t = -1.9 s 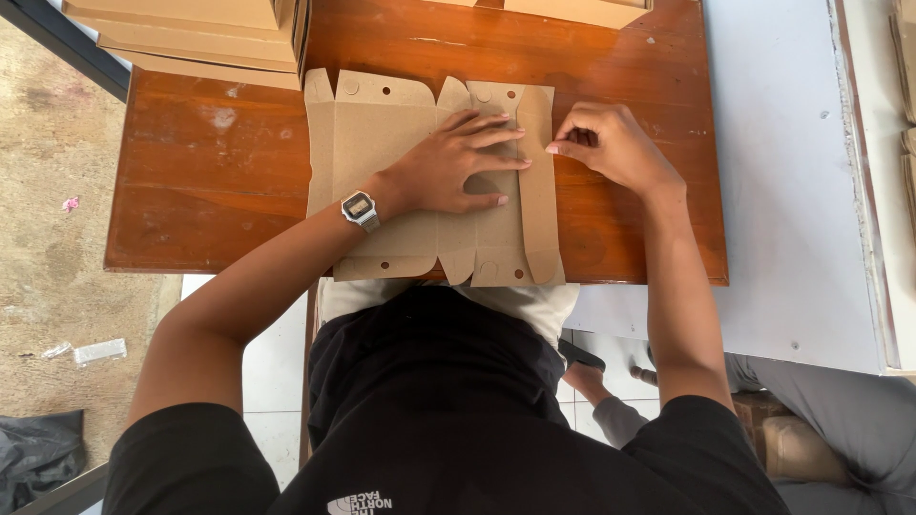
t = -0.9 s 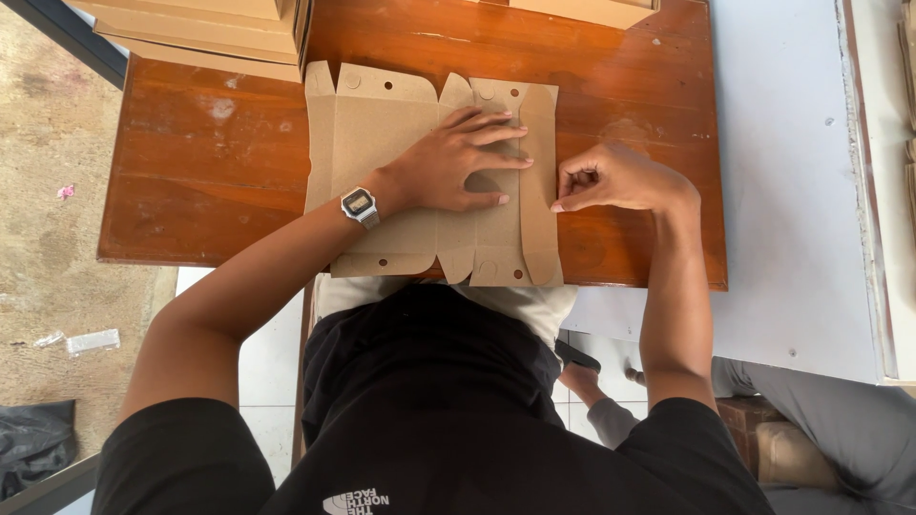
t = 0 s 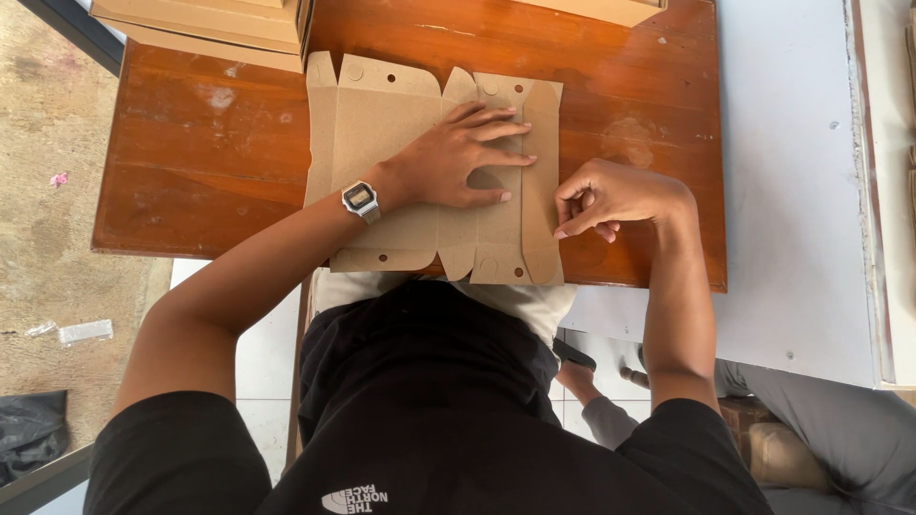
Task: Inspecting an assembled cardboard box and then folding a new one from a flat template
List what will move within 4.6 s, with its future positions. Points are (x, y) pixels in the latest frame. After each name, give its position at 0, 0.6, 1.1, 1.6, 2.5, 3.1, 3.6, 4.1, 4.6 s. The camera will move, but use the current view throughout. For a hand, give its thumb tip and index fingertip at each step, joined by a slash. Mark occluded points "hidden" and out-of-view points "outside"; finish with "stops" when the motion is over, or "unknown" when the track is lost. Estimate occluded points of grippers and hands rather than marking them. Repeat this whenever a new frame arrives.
flat brown cardboard box template: (435, 170) (434, 170) (435, 170) (437, 170) (438, 172) (441, 173) (468, 152) (477, 142) (453, 161)
left hand: (505, 196)/(530, 164) (505, 195)/(530, 165) (506, 195)/(531, 164) (506, 197)/(531, 165) (513, 198)/(535, 164) (510, 189)/(532, 138) (495, 141)/(489, 105) (486, 140)/(489, 94) (461, 102)/(480, 68)
right hand: (564, 239)/(573, 237) (563, 243)/(570, 242) (561, 204)/(558, 199) (551, 144)/(565, 143) (560, 116)/(572, 127) (568, 109)/(580, 118) (599, 108)/(616, 133) (671, 73)/(587, 89) (515, 171)/(499, 137)

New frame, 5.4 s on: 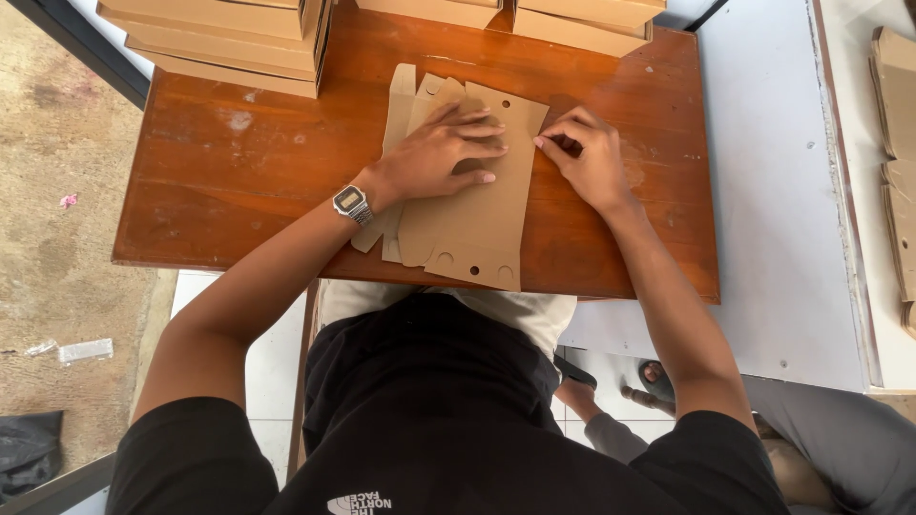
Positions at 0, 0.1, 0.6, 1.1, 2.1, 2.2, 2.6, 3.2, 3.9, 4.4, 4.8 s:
flat brown cardboard box template: (458, 180) (459, 179) (457, 180) (456, 179) (454, 180) (455, 179) (455, 180) (455, 179) (472, 169) (482, 162) (462, 164)
left hand: (496, 178)/(503, 157) (496, 179)/(504, 158) (494, 180)/(504, 155) (493, 181)/(503, 155) (493, 180)/(501, 153) (493, 181)/(501, 154) (492, 180)/(502, 153) (493, 180)/(503, 153) (465, 120)/(463, 65) (463, 88)/(452, 48) (457, 85)/(436, 40)
right hand: (540, 139)/(542, 137) (540, 137)/(543, 136) (534, 151)/(542, 154) (525, 178)/(541, 184) (514, 223)/(530, 226) (513, 228)/(529, 230) (512, 243)/(534, 237) (512, 260)/(535, 238) (547, 148)/(550, 154) (545, 140)/(543, 117) (514, 174)/(510, 119)

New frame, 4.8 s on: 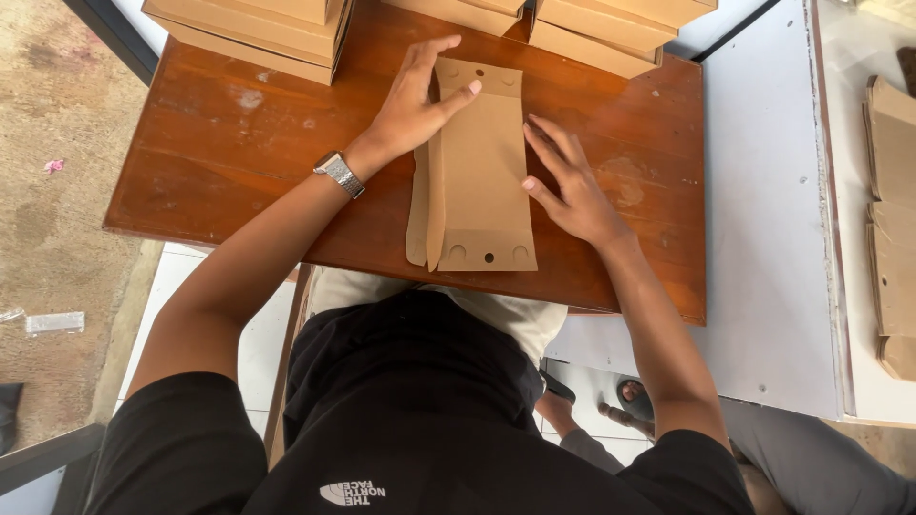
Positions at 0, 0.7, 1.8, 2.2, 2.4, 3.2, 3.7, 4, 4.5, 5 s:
flat brown cardboard box template: (474, 166) (448, 179) stops
left hand: (477, 87)/(460, 41) (501, 183)/(502, 150) (494, 194)/(516, 176) (493, 197)/(515, 176) (493, 196)/(515, 177) (493, 197)/(515, 176) (493, 197)/(513, 176) (491, 197)/(512, 176) (490, 196)/(511, 177) (487, 181)/(502, 163)
right hand: (525, 180)/(526, 126) (500, 186)/(504, 152) (543, 143)/(557, 153) (537, 158)/(550, 167) (535, 168)/(550, 176) (521, 201)/(542, 206) (518, 221)/(535, 223) (509, 235)/(531, 236) (501, 258)/(525, 255) (507, 261)/(522, 249)

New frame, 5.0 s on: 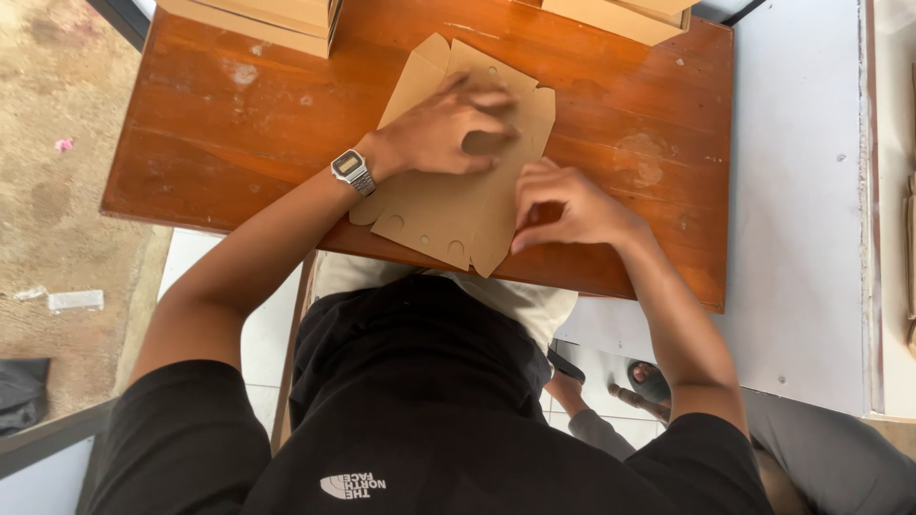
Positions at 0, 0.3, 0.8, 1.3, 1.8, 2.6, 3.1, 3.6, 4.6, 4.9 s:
flat brown cardboard box template: (455, 154) (460, 149) (483, 153) (519, 209) (470, 220) (474, 136) stops
left hand: (493, 159)/(509, 139) (479, 126)/(408, 69) (521, 177)/(496, 62) (496, 265)/(544, 297) (424, 248)/(446, 191) (540, 168)/(562, 133) (557, 171)/(588, 147) (555, 172)/(585, 149) (553, 173)/(585, 160) (552, 172)/(585, 159)
right hand: (512, 245)/(528, 232) (563, 135)/(559, 162) (537, 171)/(547, 179) (811, 95)/(713, 129) (597, 144)/(598, 150) (588, 147)/(580, 134) (601, 121)/(603, 117) (606, 150)/(607, 143) (599, 189)/(604, 189) (601, 208)/(607, 206)

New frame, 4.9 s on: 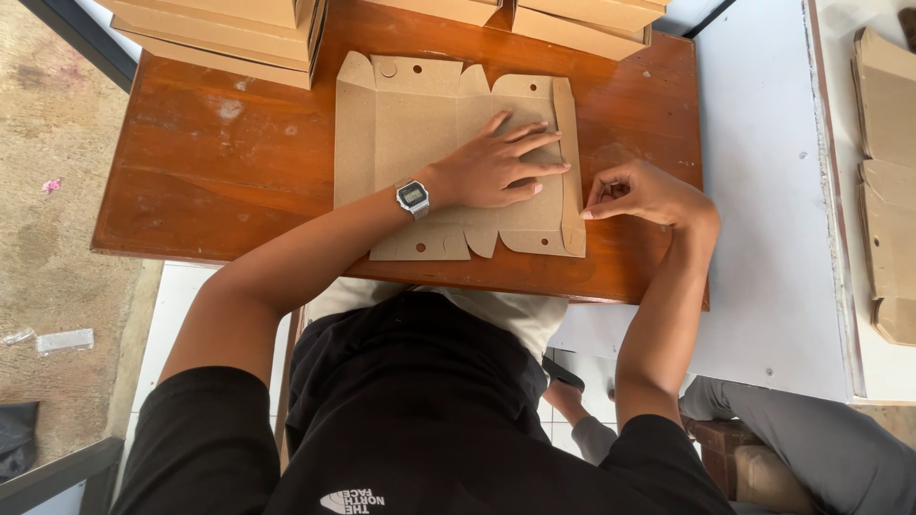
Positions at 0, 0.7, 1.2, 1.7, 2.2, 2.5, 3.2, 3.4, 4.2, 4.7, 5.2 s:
flat brown cardboard box template: (459, 159) (468, 170) (466, 168) (466, 170) (470, 171) (474, 173) (460, 223) stops
left hand: (536, 187)/(566, 173) (543, 205)/(572, 191) (543, 204)/(571, 190) (543, 204)/(575, 189) (547, 204)/(578, 183) (500, 206)/(482, 141) (485, 191)/(505, 135) (505, 161)/(500, 137) (499, 157)/(513, 131) (498, 157)/(516, 138) (495, 158)/(515, 138)
right hand: (584, 218)/(590, 216) (587, 152)/(587, 146) (590, 134)/(589, 131) (590, 124)/(589, 122) (600, 109)/(602, 112) (626, 90)/(631, 119) (587, 115)/(598, 145) (571, 118)/(587, 148) (535, 118)/(530, 115) (534, 117)/(534, 118) (536, 101)/(535, 103)

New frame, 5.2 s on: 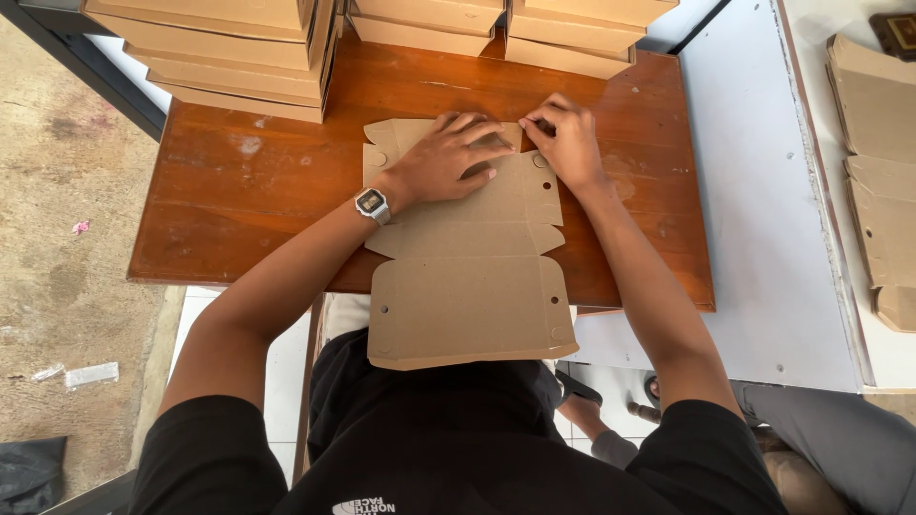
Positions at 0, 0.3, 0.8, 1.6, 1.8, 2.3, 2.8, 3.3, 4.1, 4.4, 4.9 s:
flat brown cardboard box template: (467, 240) (466, 241) (466, 241) (467, 242) (462, 243) (452, 203) (448, 198) (446, 204) stops
left hand: (491, 173)/(508, 154) (494, 172)/(513, 150) (491, 172)/(509, 153) (496, 174)/(511, 153) (494, 202)/(505, 148) (478, 162)/(492, 149) (490, 164)/(496, 140) (494, 176)/(503, 152) stops
right hand: (526, 118)/(525, 121) (524, 117)/(526, 117) (525, 130)/(525, 129) (523, 144)/(528, 143) (550, 119)/(571, 137) (546, 122)/(549, 148) (506, 159)/(498, 153) (524, 139)/(531, 141) (523, 139)/(529, 141) (523, 149)/(527, 149) (518, 164)/(524, 163)

